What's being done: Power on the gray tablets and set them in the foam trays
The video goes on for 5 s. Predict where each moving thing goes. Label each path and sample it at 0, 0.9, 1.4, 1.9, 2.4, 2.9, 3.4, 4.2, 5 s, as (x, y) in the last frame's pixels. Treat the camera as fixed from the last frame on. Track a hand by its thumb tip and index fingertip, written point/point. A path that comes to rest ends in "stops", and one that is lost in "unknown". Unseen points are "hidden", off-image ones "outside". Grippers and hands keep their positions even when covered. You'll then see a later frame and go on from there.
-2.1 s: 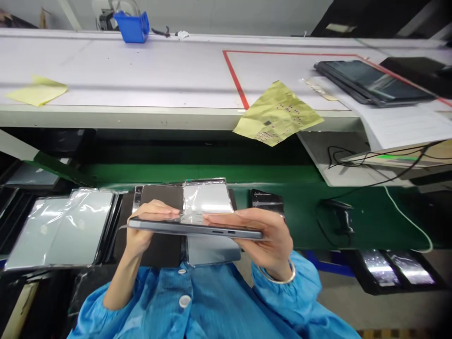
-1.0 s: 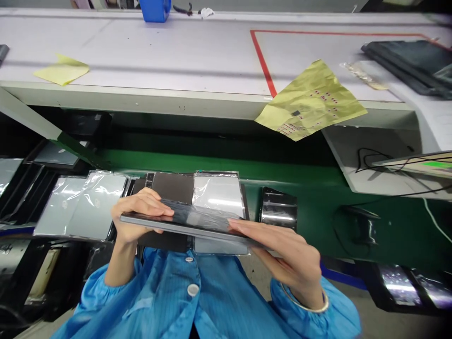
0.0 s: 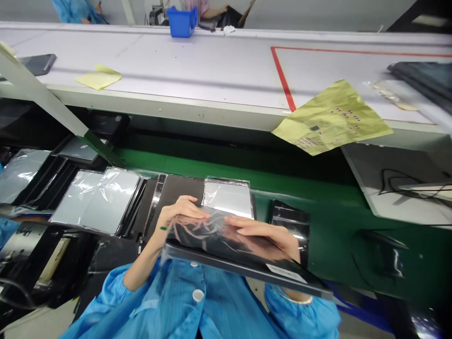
gray tablet in plastic sleeve: (233, 250) (227, 209) (211, 209) (208, 210) (192, 203) (175, 210) (179, 201) (235, 194) (243, 202)
black foam tray: (180, 193) (180, 193) hidden hidden hidden (175, 218) (181, 212) (272, 214) (291, 228)
left hand: (189, 222)/(207, 218) (171, 199)/(191, 191) unknown
right hand: (246, 246)/(242, 233) (235, 242)/(221, 230) (259, 227)/(268, 190) (243, 238)/(245, 199) (212, 227)/(212, 199) (221, 220)/(216, 211) (252, 223)/(248, 211) (263, 239)/(257, 208) unknown

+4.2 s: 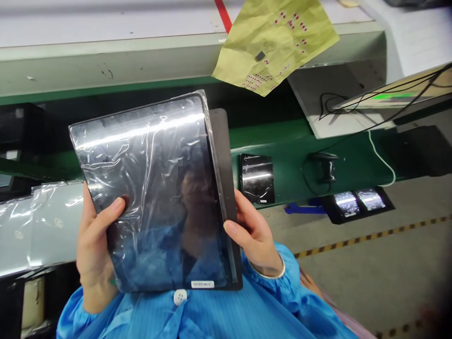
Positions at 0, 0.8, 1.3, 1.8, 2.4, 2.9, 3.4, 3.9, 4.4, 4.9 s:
gray tablet in plastic sleeve: (155, 198) (175, 201) (193, 205) (198, 202) (284, 195) (251, 178) stops
black foam tray: (222, 193) (244, 203) (291, 200) (278, 204) (281, 212) (252, 184) (255, 188) hidden hidden hidden
gray tablet in plastic sleeve: (197, 195) (197, 195) (197, 195) (197, 195) (197, 195) (197, 195) (198, 198) (213, 203) (222, 209) (229, 207)
left hand: (126, 195)/(103, 165) (143, 186)/(131, 165) (157, 186)/(144, 162) (170, 183)/(154, 162) (225, 191)/(233, 189) (180, 174)/(180, 171) (183, 197)/(171, 184) (187, 207)/(183, 186) (185, 218)/(190, 201) (188, 222)/(198, 202)

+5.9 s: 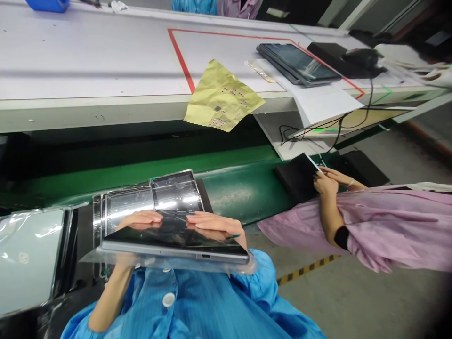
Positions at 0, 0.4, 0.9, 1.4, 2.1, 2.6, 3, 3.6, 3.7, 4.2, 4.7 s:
gray tablet in plastic sleeve: (173, 237) (170, 249) (157, 258) (152, 267) (148, 252) (168, 253) (191, 247) (175, 235) (160, 230) (152, 237) (156, 237)
left hand: (144, 228)/(149, 223) (157, 240)/(176, 236) (68, 254)/(108, 211) (63, 281)/(102, 250) (173, 280)/(156, 256) (124, 240)/(144, 230) (138, 244)/(138, 233) (118, 204)/(142, 190) (140, 205)/(137, 190) (135, 223)/(119, 198) (140, 227)/(123, 198)
right hand: (206, 236)/(194, 227) (209, 290)/(205, 249) (216, 283)/(224, 282) (220, 277)/(205, 276) (185, 247)/(160, 235) (204, 241)/(189, 237) unknown

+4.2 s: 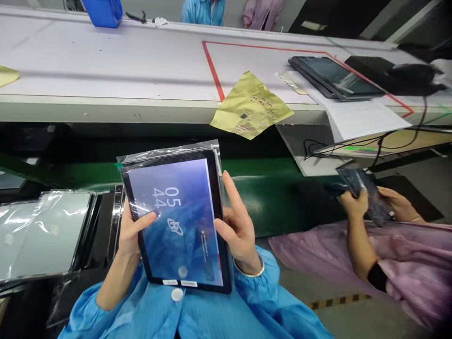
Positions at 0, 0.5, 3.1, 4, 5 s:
gray tablet in plastic sleeve: hidden hidden (254, 203) (257, 210) (246, 219)
left hand: (157, 211)/(144, 186) (163, 214)/(149, 187) (209, 193)/(208, 181) (215, 212)/(217, 214) unknown
right hand: (210, 219)/(219, 174) (212, 215)/(225, 173) (230, 232)/(213, 223) (231, 206)/(236, 203) (226, 200)/(229, 201)

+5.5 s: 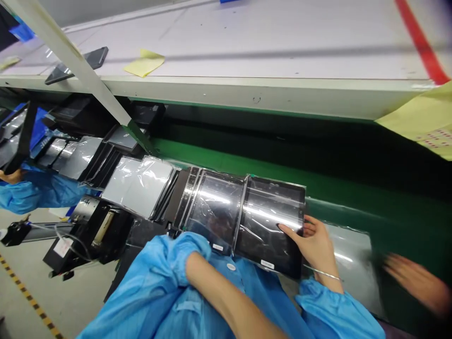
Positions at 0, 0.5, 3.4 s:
gray tablet in plastic sleeve: (272, 226) (276, 227) (286, 228)
right hand: (278, 222)/(299, 216) (298, 227)/(309, 225) (295, 218)/(313, 224)

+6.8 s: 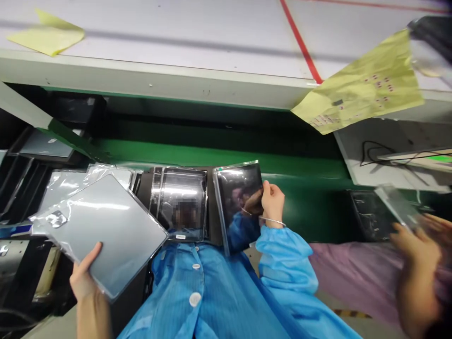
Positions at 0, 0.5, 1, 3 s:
gray tablet in plastic sleeve: (102, 234) (191, 219) (240, 215) (264, 194)
gray tablet in plastic sleeve: (182, 204) (182, 204) (183, 207) (250, 211)
left hand: (105, 243)/(90, 242) (168, 212)/(173, 211) (171, 214)/(159, 213) (228, 204)/(239, 178)
right hand: (266, 177)/(262, 191) (219, 215)/(219, 196) (255, 213)/(254, 204) (275, 212)/(270, 211)

